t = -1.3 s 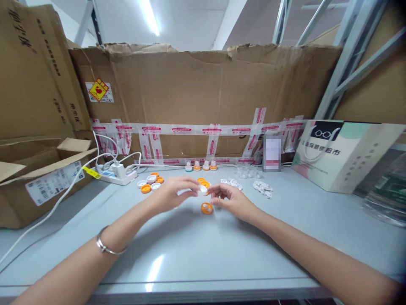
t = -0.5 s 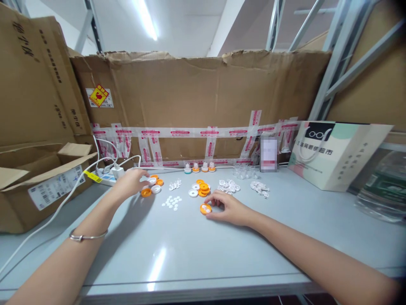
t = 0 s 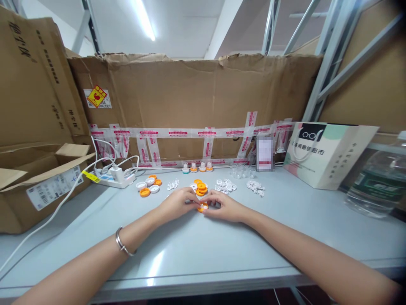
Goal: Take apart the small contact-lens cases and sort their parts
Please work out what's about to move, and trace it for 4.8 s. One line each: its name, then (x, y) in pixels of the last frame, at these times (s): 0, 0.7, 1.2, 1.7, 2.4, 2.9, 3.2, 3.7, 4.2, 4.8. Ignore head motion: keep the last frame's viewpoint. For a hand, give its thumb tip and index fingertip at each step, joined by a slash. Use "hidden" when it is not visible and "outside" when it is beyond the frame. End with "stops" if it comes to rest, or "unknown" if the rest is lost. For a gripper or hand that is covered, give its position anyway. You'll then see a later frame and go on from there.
left hand: (200, 206)/(202, 207) (202, 207)/(203, 209) (166, 190)/(166, 194) (172, 194)/(171, 198) (207, 214)/(206, 205) (206, 214)/(203, 206) (206, 213)/(203, 205) (204, 211)/(203, 207) (205, 212)/(203, 205) (198, 187)/(197, 189)
right hand: (204, 213)/(199, 203) (203, 212)/(198, 205) (204, 211)/(199, 204) (205, 211)/(200, 204) (205, 210)/(204, 204) (203, 210)/(205, 208) (205, 210)/(206, 206) (204, 210)/(201, 208) (202, 210)/(201, 209) (196, 187)/(198, 186)

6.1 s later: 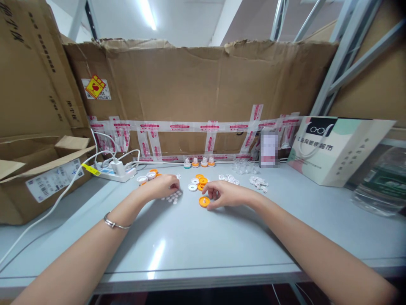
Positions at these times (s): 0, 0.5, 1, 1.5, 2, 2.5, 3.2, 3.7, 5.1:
orange lens-case cap: (204, 202) (204, 201) (203, 205) (203, 205) (202, 202) (203, 202) (205, 194) (207, 176) (199, 176)
left hand: (176, 190)/(179, 193) (206, 209)/(204, 198) (204, 202)/(201, 204) (206, 203)/(197, 203) (201, 194)/(202, 197) (146, 180)/(145, 182) (143, 190)/(139, 193) (204, 204)/(209, 199) (133, 189)/(138, 191)
right hand: (210, 210)/(204, 197) (207, 210)/(204, 200) (204, 212)/(204, 203) (204, 210)/(206, 202) (204, 211)/(203, 200) (205, 210)/(203, 200) (206, 205)/(203, 194) (206, 181)/(207, 174) (204, 182)/(200, 177)

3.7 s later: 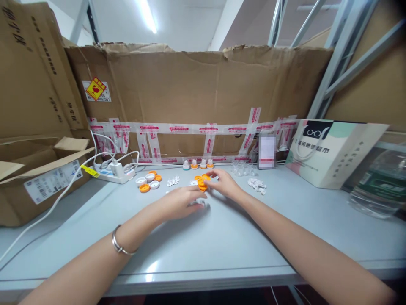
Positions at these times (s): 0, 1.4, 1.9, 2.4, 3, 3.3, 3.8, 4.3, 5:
teal lens-case cap: (186, 168) (186, 168) (186, 168) (186, 168) (192, 178) (195, 183) (201, 194) stops
clear lens-case cup: (186, 163) (186, 163) (186, 163) (186, 163) (191, 171) (195, 176) (201, 186) (203, 191) (204, 189)
left hand: (202, 206)/(207, 201) (132, 191)/(137, 193) (136, 195)/(142, 197) unknown
right hand: (205, 183)/(205, 176) (202, 183)/(199, 179) (208, 175)/(206, 173) (216, 168)/(214, 168) (216, 170)/(214, 172) (215, 170)/(213, 173) (209, 174)/(208, 179) (200, 198)/(208, 196) (199, 195)/(207, 194)

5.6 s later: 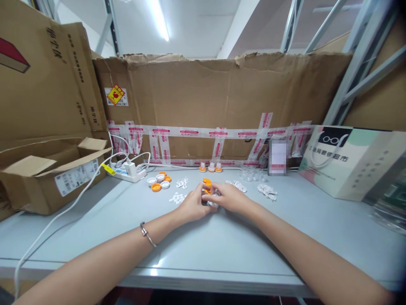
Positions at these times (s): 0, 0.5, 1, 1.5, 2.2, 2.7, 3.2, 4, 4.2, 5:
clear lens-case cup: (214, 194) (232, 168) hidden hidden hidden hidden hidden hidden hidden hidden
white lens basket holder: (212, 196) (212, 197) (211, 197) (211, 197) (210, 196) (211, 195) (217, 181) (209, 184) stops
left hand: (215, 209)/(212, 192) (215, 210)/(211, 192) (213, 207)/(210, 192) (214, 207)/(211, 193) (215, 205)/(210, 204) (213, 206)/(211, 207) (214, 207)/(214, 204) (205, 186)/(211, 182) (207, 189)/(212, 187) (208, 189)/(212, 185)
right hand: (207, 198)/(213, 197) (232, 167)/(234, 165) (272, 181)/(274, 174) (269, 175)/(270, 168) (211, 204)/(211, 195) (212, 198)/(211, 199) (213, 183)/(214, 183) (213, 182)/(205, 184) (211, 185)/(207, 187) (209, 185)/(208, 188)

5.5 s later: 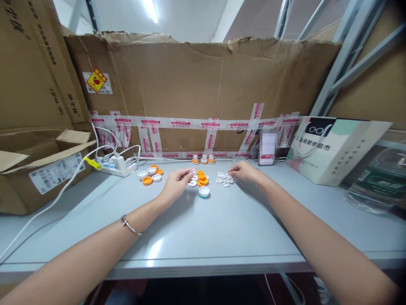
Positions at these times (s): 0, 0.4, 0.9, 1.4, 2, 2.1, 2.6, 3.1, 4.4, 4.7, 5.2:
white lens basket holder: (193, 173) (200, 179) (200, 181) (201, 182) (201, 179) (201, 178) (196, 169) (198, 175) hidden hidden hidden
white lens-case ring: (204, 191) (204, 191) (204, 191) (204, 191) (204, 191) (204, 191) (204, 191) (204, 191) (204, 190) (205, 192) (208, 180)
left hand: (195, 173)/(197, 171) (200, 179)/(200, 178) (200, 184)/(205, 179) (196, 183)/(198, 183) (199, 181)/(203, 179) (200, 180)/(202, 178) (196, 173)/(197, 167) (201, 181)/(201, 167) (206, 199)/(201, 193) (208, 199)/(203, 194) (204, 201)/(204, 195)
right hand: (230, 175)/(228, 175) (204, 175)/(202, 180) (201, 180)/(198, 182) (203, 184)/(197, 183) (202, 180)/(198, 180) (200, 180)/(198, 181) (225, 175)/(224, 176) (200, 175)/(199, 177) (203, 200)/(204, 189) (206, 200)/(205, 192) (209, 185)/(205, 179)

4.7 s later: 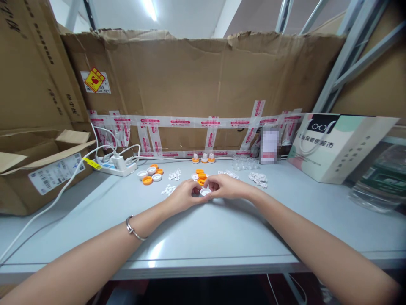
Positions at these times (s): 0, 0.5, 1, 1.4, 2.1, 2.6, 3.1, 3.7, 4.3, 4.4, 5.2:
white lens-case ring: (206, 191) (209, 180) (209, 173) (203, 176) (204, 171) (195, 178) (156, 175) (155, 176) (155, 176) (155, 176) hidden
left hand: (209, 199)/(203, 194) (205, 201)/(205, 194) (207, 201)/(207, 192) (207, 201)/(208, 193) (206, 188)/(207, 181) (196, 179)/(195, 178) (154, 177)/(153, 176) (204, 196)/(206, 197) (204, 198)/(201, 200) (200, 195)/(197, 198) (162, 187)/(162, 190)
right hand: (206, 200)/(206, 191) (210, 184)/(206, 178) (207, 176)/(207, 172) (202, 178)/(201, 174) (205, 174)/(202, 175) (201, 178)/(197, 178) (212, 193)/(210, 189) (206, 204)/(205, 197) stops

